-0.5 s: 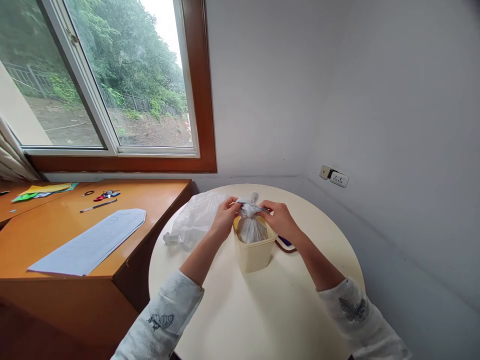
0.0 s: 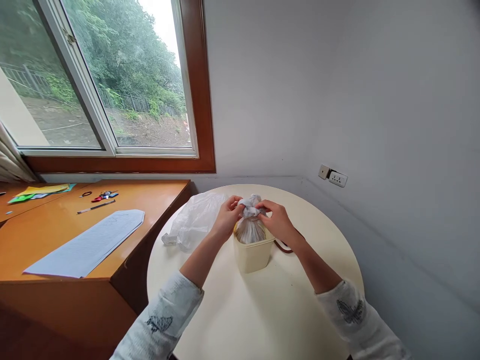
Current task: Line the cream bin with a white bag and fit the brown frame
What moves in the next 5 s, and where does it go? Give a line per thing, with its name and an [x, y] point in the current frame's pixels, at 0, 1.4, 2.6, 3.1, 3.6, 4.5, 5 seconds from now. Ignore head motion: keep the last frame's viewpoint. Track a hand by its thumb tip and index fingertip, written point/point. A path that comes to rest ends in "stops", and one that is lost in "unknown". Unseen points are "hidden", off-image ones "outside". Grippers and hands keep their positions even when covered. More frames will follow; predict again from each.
white plastic bag: [251, 220] [251, 213] [258, 213] [264, 190] [252, 189] [252, 198] [268, 210]
left hand: [249, 204]/[245, 205] [245, 187]/[243, 188] [249, 174]/[249, 177] [259, 192]/[256, 188] [240, 179]/[237, 177] [214, 192]/[206, 196] [249, 226]/[264, 203]
right hand: [257, 214]/[253, 209] [283, 195]/[283, 197] unknown

